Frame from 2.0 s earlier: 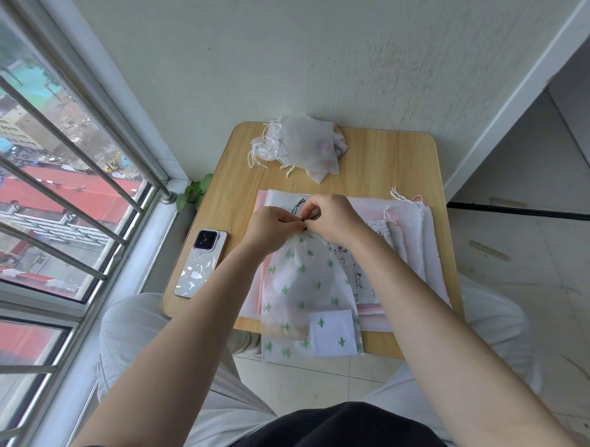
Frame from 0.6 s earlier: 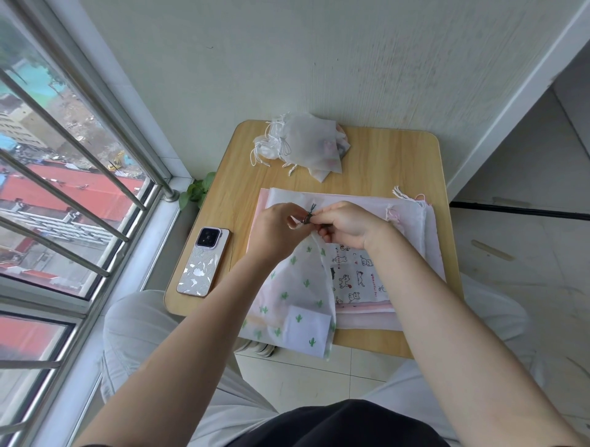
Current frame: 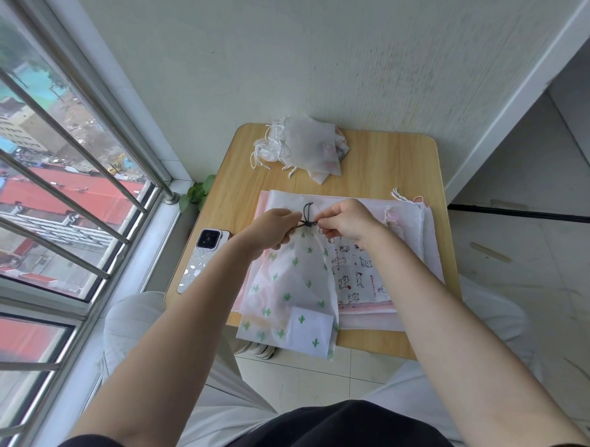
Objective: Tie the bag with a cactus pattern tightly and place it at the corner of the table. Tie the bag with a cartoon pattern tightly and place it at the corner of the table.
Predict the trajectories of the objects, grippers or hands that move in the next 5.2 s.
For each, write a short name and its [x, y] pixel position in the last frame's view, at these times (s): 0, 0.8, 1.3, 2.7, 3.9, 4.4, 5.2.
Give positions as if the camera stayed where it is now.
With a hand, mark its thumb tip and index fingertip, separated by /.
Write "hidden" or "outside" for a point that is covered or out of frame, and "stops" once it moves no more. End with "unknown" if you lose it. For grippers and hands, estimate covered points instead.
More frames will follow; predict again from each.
translucent cactus-print drawstring bag: [294, 295] [296, 294] [323, 200] [344, 154] stops
white cartoon-print drawstring bag: [351, 275] [351, 275] [351, 275] [330, 255] [296, 260] [292, 262] [293, 270]
left hand: [298, 216]/[291, 228] [307, 219]/[307, 212] [299, 160]/[292, 165] [307, 215]/[299, 218] [294, 194]/[294, 198] [247, 215]/[252, 219] [238, 221]/[236, 226]
right hand: [321, 224]/[317, 222] [316, 203]/[314, 204] [347, 173]/[347, 177] [354, 214]/[343, 215] [294, 214]/[297, 214] [331, 217]/[335, 234] [366, 213]/[374, 226]

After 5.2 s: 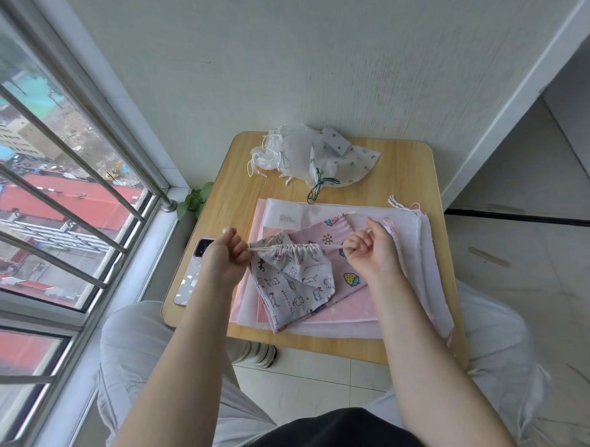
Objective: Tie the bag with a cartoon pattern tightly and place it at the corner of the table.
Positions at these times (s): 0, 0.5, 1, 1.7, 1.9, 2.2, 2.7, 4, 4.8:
left hand: [235, 230]/[233, 236] [264, 241]/[250, 259] [272, 241]/[253, 252] [275, 225]/[265, 204] [280, 234]/[274, 232] [279, 243]/[260, 257] [299, 238]/[299, 243] [295, 232]/[296, 230] [290, 234]/[294, 230]
right hand: [363, 221]/[371, 235] [343, 235]/[347, 245] [331, 238]/[345, 251] [290, 256]/[294, 257] [290, 256]/[296, 258] [292, 257]/[294, 255] [298, 249]/[299, 240] [296, 243]/[299, 241] [303, 239]/[300, 226]

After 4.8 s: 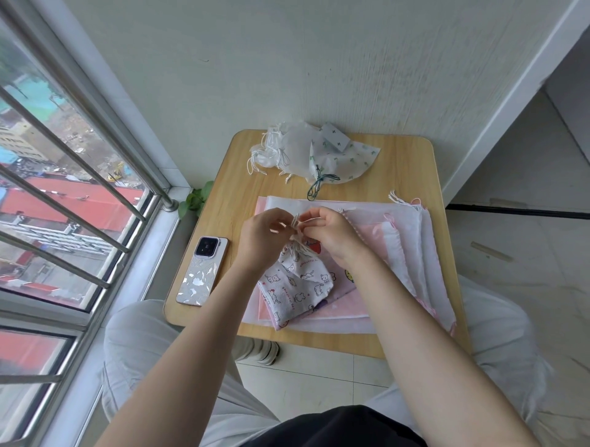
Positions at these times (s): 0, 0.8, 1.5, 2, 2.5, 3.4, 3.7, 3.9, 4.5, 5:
left hand: [290, 231]/[294, 226] [289, 218]/[288, 226] [290, 221]/[288, 227] [303, 243]/[295, 245] [285, 228]/[292, 237] [278, 229]/[279, 232] [292, 238]/[296, 230] [291, 235]/[287, 232] [302, 234]/[310, 241] [305, 247]/[294, 262]
right hand: [303, 236]/[300, 222] [305, 229]/[307, 224] [322, 212]/[314, 210] [309, 234]/[304, 224] [311, 215]/[322, 232] [296, 254]/[302, 243] [301, 245]/[300, 235] [303, 249]/[304, 238] [304, 249]/[303, 253] [298, 216]/[290, 200]

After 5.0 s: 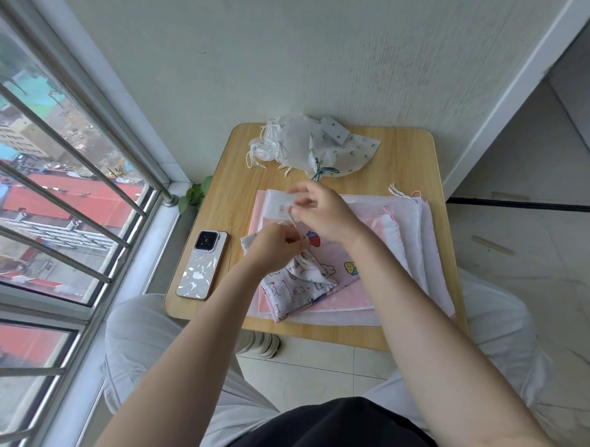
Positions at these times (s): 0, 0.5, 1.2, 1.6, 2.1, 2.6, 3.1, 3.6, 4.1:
left hand: [304, 240]/[293, 255] [291, 232]/[296, 242] [299, 228]/[288, 224] [297, 231]/[286, 232] [290, 236]/[294, 230] [299, 233]/[296, 232] [302, 222]/[296, 219] [296, 231]/[293, 231] [299, 232]/[293, 238]
right hand: [297, 209]/[289, 193] [297, 233]/[292, 229] [299, 240]/[302, 228] [301, 236]/[301, 232] [303, 228]/[296, 231] [301, 230]/[303, 234] [306, 234]/[305, 232] [314, 229]/[311, 229] [325, 227]/[325, 233]

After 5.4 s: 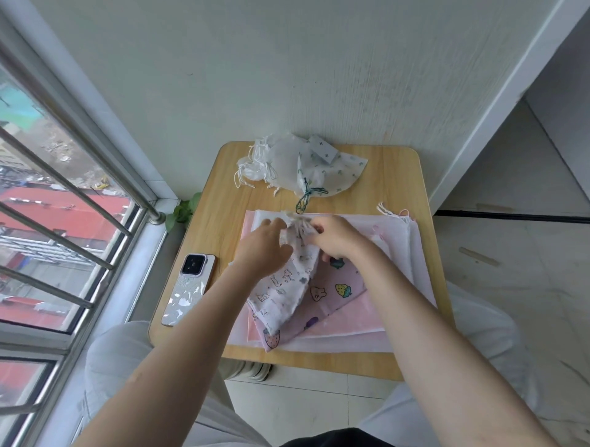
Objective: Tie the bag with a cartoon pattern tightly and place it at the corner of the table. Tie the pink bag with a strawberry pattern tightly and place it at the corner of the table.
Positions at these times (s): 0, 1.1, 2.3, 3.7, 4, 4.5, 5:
white cartoon-print drawstring bag: [284, 277] [279, 168] stops
pink strawberry-print drawstring bag: [324, 292] [312, 281] [284, 299] [280, 292] [275, 293] [277, 301] [278, 308]
left hand: [287, 241]/[286, 227] [286, 240]/[294, 242] [285, 236]/[282, 239] [226, 244]/[228, 248] [217, 244]/[220, 244] [247, 235]/[240, 244] [263, 251]/[251, 261]
right hand: [316, 236]/[315, 240] [347, 238]/[345, 237] [285, 245]/[286, 246] [331, 244]/[323, 243] [345, 224]/[338, 244] [339, 217]/[329, 226] [314, 225]/[322, 231]

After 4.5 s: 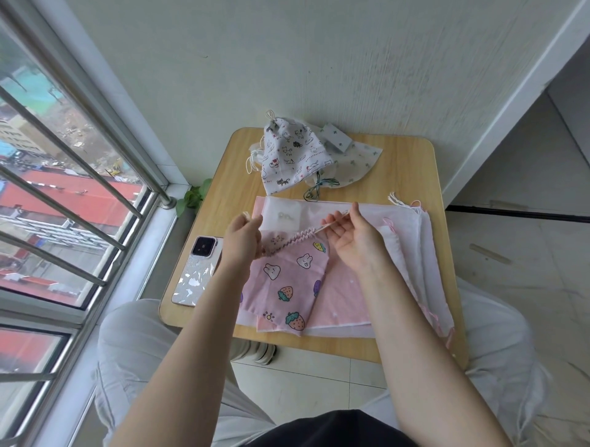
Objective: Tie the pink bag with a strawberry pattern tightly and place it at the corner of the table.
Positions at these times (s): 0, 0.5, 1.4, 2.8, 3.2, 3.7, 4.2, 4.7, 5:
pink strawberry-print drawstring bag: [287, 280] [287, 287] [282, 288] [284, 293] [284, 294] [284, 294] [284, 298] [287, 292] [286, 291]
left hand: [258, 218]/[251, 227] [272, 235]/[260, 245] [276, 227]/[278, 249] [300, 242]/[297, 261] [304, 264]/[292, 268] [292, 254]/[282, 266] [299, 242]/[298, 253] [306, 245]/[298, 262] [301, 231]/[302, 247]
right hand: [350, 203]/[340, 212] [324, 211]/[332, 217] [282, 242]/[285, 236] [304, 276]/[303, 253] [324, 278]/[315, 268] [298, 261]/[305, 266] [297, 268]/[301, 278] [289, 213]/[292, 218] [308, 238]/[298, 239]

